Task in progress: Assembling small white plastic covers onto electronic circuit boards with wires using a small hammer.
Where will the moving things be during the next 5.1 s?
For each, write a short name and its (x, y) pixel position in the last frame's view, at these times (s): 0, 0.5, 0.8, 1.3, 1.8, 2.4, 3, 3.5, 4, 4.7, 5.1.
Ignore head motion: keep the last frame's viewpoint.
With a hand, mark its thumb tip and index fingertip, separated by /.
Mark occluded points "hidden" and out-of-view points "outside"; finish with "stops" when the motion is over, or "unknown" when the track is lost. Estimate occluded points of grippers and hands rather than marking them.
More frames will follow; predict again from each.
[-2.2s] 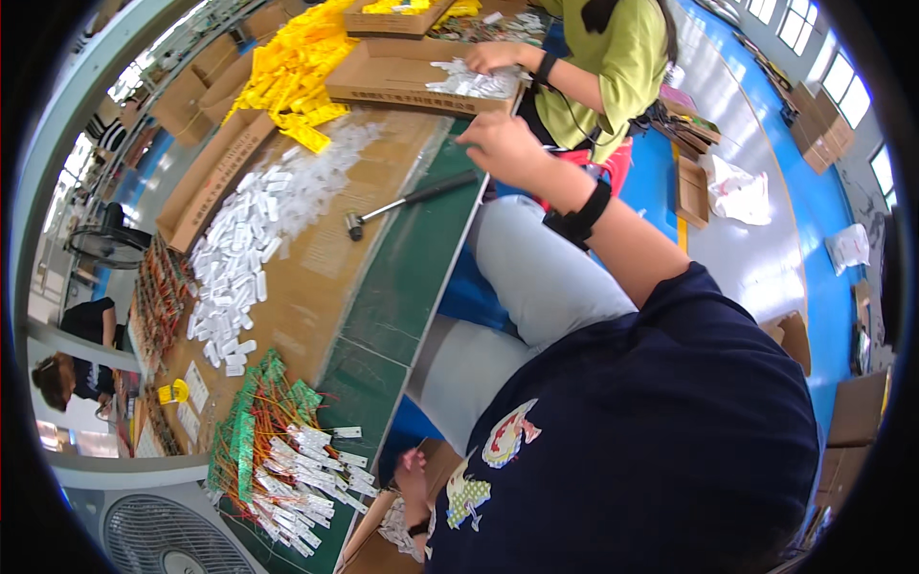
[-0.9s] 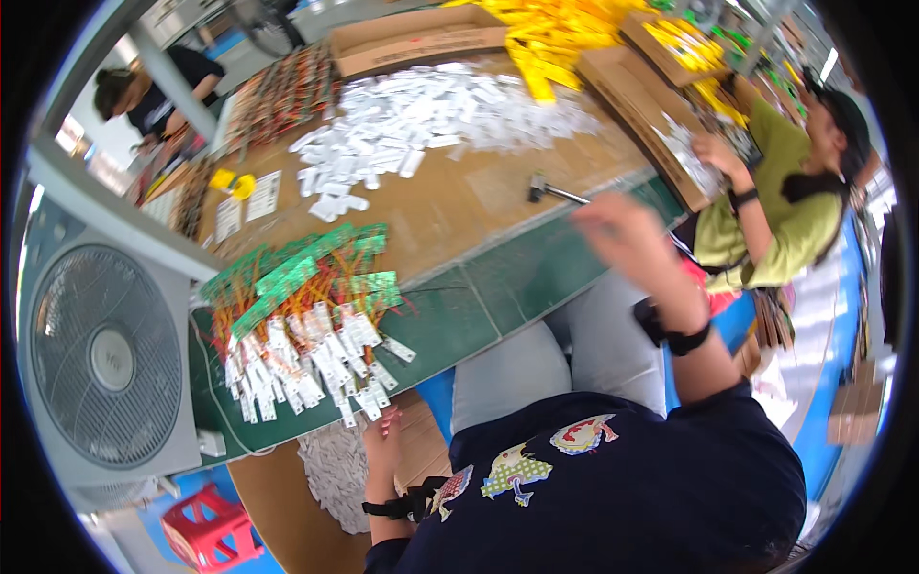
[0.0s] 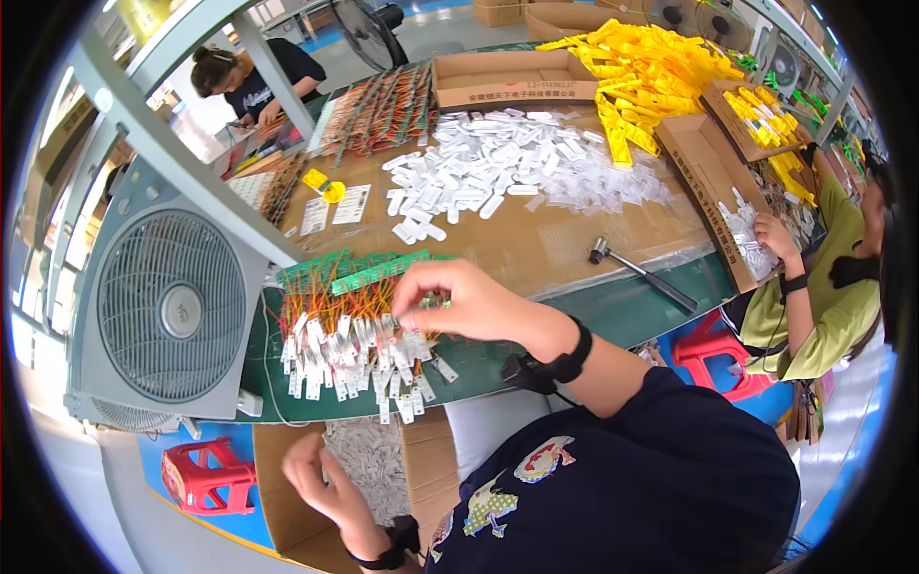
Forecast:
green circuit board with wired modules: (431, 301) (495, 303) (491, 259) (479, 293) (474, 293) (476, 298) (477, 295) (479, 289) (481, 292) (473, 294) (477, 285)
white plastic cover: hidden (524, 187) (524, 187) (512, 222) (593, 273) (582, 267) (564, 283) (564, 273) (572, 321) (590, 298) (590, 298)
white plastic cover: hidden hidden hidden hidden hidden hidden hidden hidden hidden (510, 191) (534, 244)
left hand: (328, 454)/(314, 437) (481, 335)/(476, 324) (491, 287)/(485, 290) (498, 311)/(489, 302) (529, 304)/(523, 303) (540, 315)/(535, 314) (539, 312)/(526, 323) (537, 307)/(525, 313) (543, 327)/(536, 325) (526, 296)/(519, 299) (524, 282)/(520, 294)
right hand: (408, 323)/(403, 312) (527, 240)/(517, 239) (525, 185)/(521, 184) (514, 234)/(507, 220) (587, 283)/(598, 275) (580, 276)/(584, 282) (558, 303)/(558, 298) (556, 291)/(556, 291) (568, 342)/(565, 339) (512, 191)/(515, 191) (530, 241)/(528, 242)

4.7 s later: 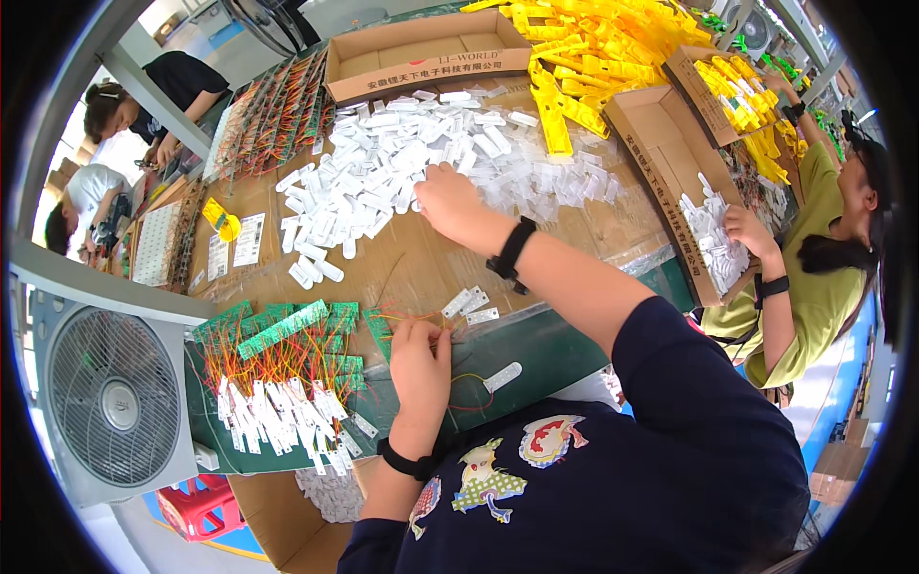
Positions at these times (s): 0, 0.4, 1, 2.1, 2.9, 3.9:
green circuit board with wired modules: (383, 339) (381, 338) (388, 343) (391, 350) (396, 352) (388, 340)
white plastic cover: (419, 202) (444, 282) (460, 316) (498, 346) stops
white plastic cover: hidden hidden hidden (466, 232) (513, 261) (470, 315)
left hand: (445, 334)/(436, 338) (436, 327)/(433, 341) (449, 345)/(444, 355) (465, 329)/(455, 328) (472, 328)/(463, 324) (458, 316)/(434, 322)
right hand: (423, 199)/(427, 198) (440, 277)/(439, 275) (465, 319)/(460, 315) (464, 244)/(465, 241) (510, 264)/(511, 253) (483, 307)/(479, 304)

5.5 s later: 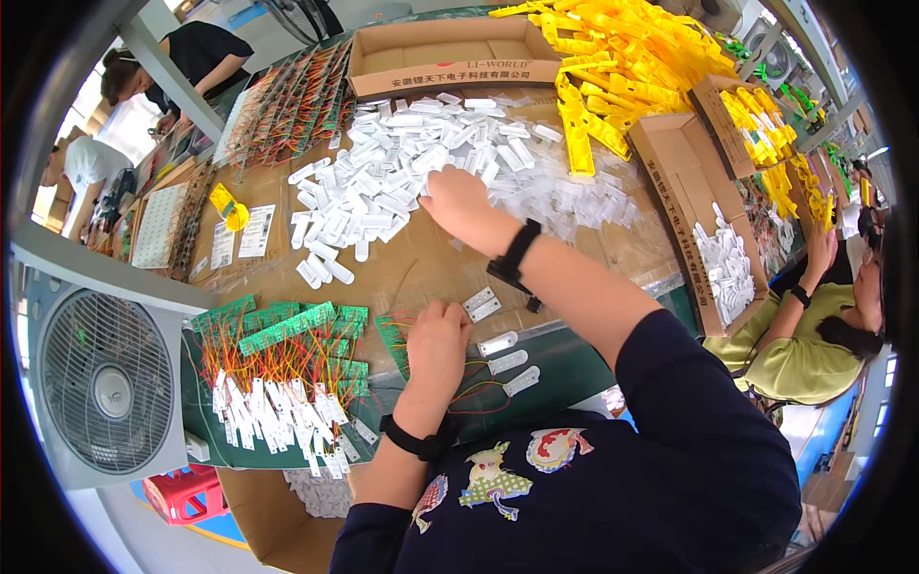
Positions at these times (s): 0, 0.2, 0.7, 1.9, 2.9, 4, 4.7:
green circuit board with wired modules: (398, 352) (397, 354) (394, 354) (421, 392) (390, 343) (419, 391) (426, 399)
white plastic cover: hidden (428, 199) (418, 204) (451, 308) (471, 337) (473, 316) (473, 316)
white plastic cover: hidden hidden hidden hidden hidden (392, 193) (458, 311)
left hand: (466, 327)/(458, 324) (463, 328)/(455, 325) (457, 327)/(450, 318) (436, 317)/(427, 330) (453, 312)/(445, 310) (424, 308)/(424, 316) (448, 321)/(433, 336)
right hand: (425, 200)/(432, 194) (437, 206)/(443, 194) (428, 209)/(430, 197) (453, 311)/(444, 297) (474, 336)/(472, 329) (393, 203)/(397, 199) (465, 298)/(456, 299)

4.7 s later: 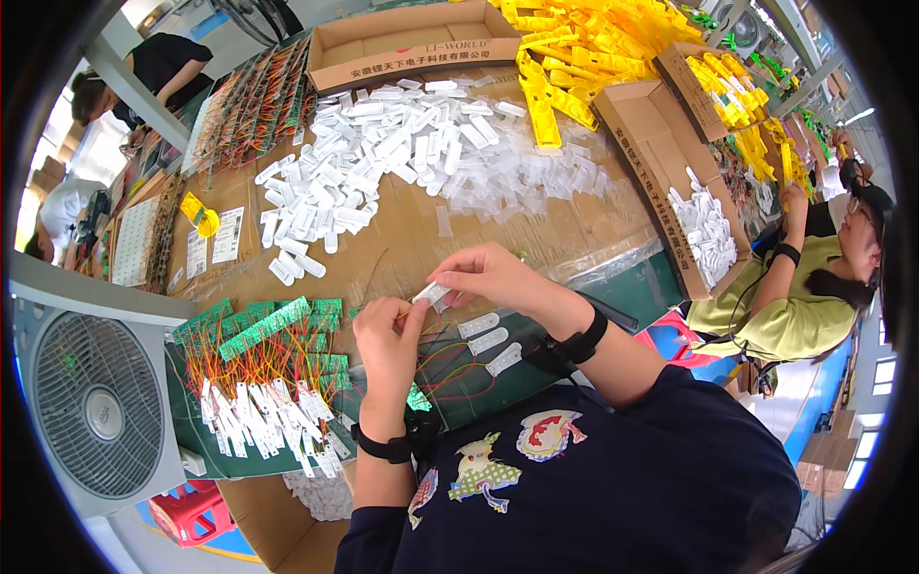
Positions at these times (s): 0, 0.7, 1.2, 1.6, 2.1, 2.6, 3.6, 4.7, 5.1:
green circuit board with wired modules: (409, 387) (399, 377) (393, 368) stops
white plastic cover: (432, 294) (428, 293) (414, 292) (422, 283) (425, 268) stops
left hand: (424, 305)/(410, 322) (414, 315)/(403, 322) (402, 319)/(398, 310) (396, 313)/(391, 308) (359, 319)/(347, 300) (384, 384)/(380, 375) (396, 395)/(389, 374) (453, 430)/(453, 415) (454, 415)/(458, 402)
right hand: (438, 280)/(430, 282) (433, 294)/(428, 288) (420, 293)/(416, 286) (427, 284)/(423, 279) (433, 258)/(430, 250) (554, 290)/(565, 279) (558, 298)/(558, 295) (588, 195)/(586, 189) (581, 189)/(587, 167)

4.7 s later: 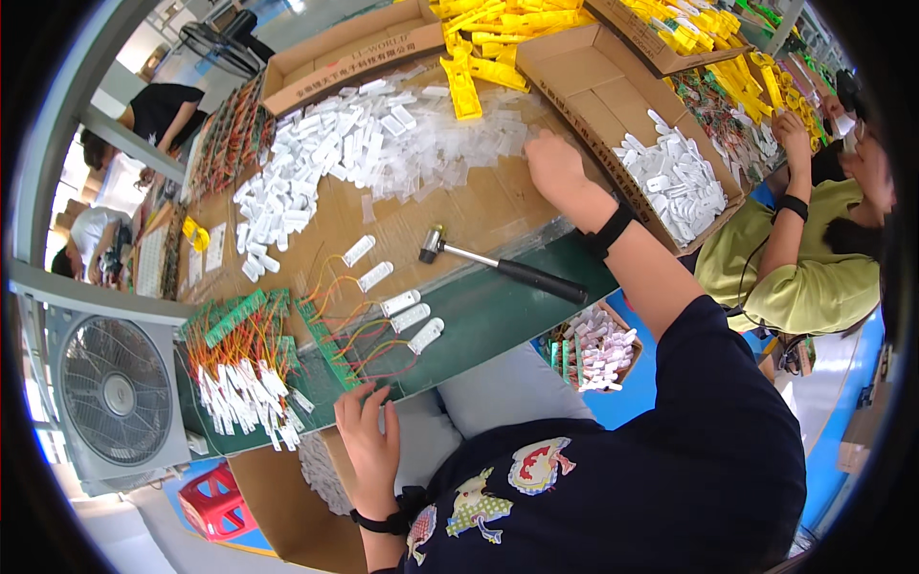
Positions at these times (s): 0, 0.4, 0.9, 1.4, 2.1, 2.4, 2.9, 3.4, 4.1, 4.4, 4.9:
small black-handled hammer: (500, 265) (500, 265) (500, 265) (500, 265) (500, 265) (500, 265) (500, 265) (500, 265) (503, 258) (490, 339) (482, 353)
clear plastic cover: hidden (531, 141) (474, 291) (475, 318) (424, 348) stops
left hand: (388, 409)/(384, 393) (384, 392)/(383, 379) (435, 352)/(429, 338) (426, 343)/(426, 334) (413, 370)/(407, 351) (415, 371)/(411, 352) (419, 370)/(399, 335) (421, 372)/(411, 352) (421, 370)/(414, 354) (419, 370)/(412, 354) (420, 370)/(407, 349)
right hand: (536, 161)/(535, 154) (529, 156)/(533, 131) (483, 294)/(481, 287) (490, 329)/(481, 309) (448, 377)/(437, 363) (450, 377)/(437, 364) (438, 357)/(429, 345) (433, 354)/(426, 346) (482, 253)/(483, 240) (482, 336)/(477, 322) (474, 352)/(463, 332)

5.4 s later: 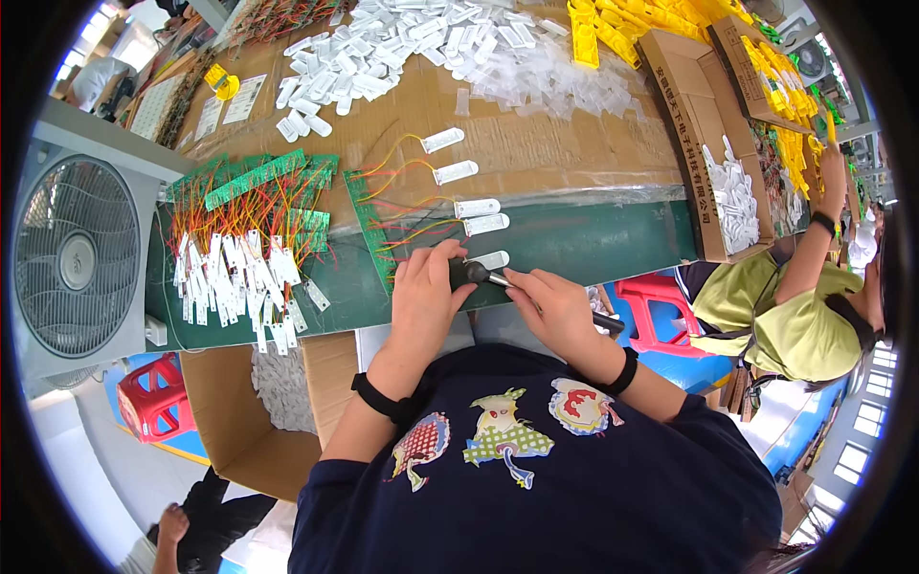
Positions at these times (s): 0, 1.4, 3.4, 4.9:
small black-handled hammer: (534, 294) (590, 227) stops
white plastic cover: (488, 263) (493, 258) (481, 292) (481, 292)
white plastic cover: (485, 224) (485, 224) (464, 253) (472, 252)
clear plastic cover: (490, 261) (493, 258) (481, 292) (481, 292)
clear plastic cover: hidden (533, 92) (460, 256) (468, 256)
left hand: (469, 287)/(458, 246) (498, 296)/(500, 249) (448, 258)/(453, 240) (446, 273)/(450, 252)
right hand: (515, 293)/(510, 272) (540, 92)/(541, 90) (476, 271)/(471, 256) (476, 288)/(474, 268)

